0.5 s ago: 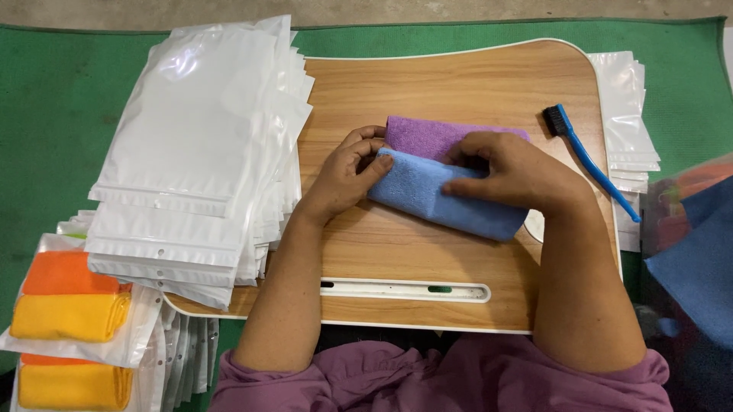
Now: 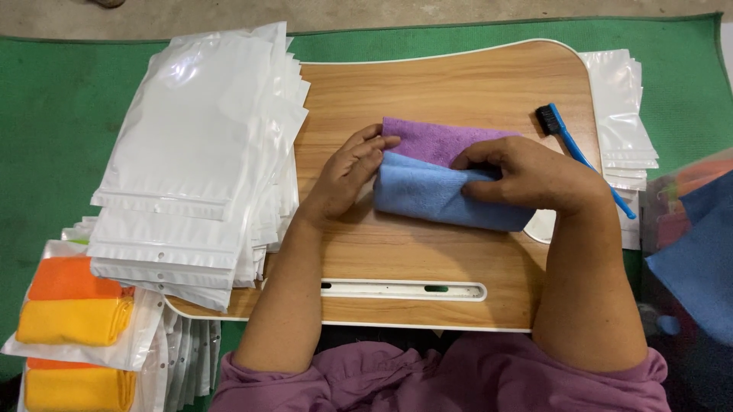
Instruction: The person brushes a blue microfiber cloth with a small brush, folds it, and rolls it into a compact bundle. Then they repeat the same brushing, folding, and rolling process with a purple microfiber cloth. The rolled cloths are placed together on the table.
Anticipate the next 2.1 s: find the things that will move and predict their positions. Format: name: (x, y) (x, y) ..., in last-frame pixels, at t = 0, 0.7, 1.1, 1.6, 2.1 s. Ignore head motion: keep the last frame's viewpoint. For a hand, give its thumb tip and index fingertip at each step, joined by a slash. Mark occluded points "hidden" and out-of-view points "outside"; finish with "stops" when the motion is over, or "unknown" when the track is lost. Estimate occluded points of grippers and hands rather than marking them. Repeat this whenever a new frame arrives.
rolled blue microfiber cloth: (452, 193) (449, 167) (472, 140) (466, 143) (479, 145)
rolled purple microfiber cloth: (449, 141) (443, 112) (470, 87) stops
left hand: (381, 154)/(396, 140) (389, 143)/(392, 114) (415, 114)/(421, 86) (441, 132)/(430, 91) (208, 267)/(189, 212)
right hand: (469, 188)/(448, 176) (461, 151)/(453, 134) (478, 112)/(479, 84) (467, 114)/(472, 87) (421, 182)/(403, 123)

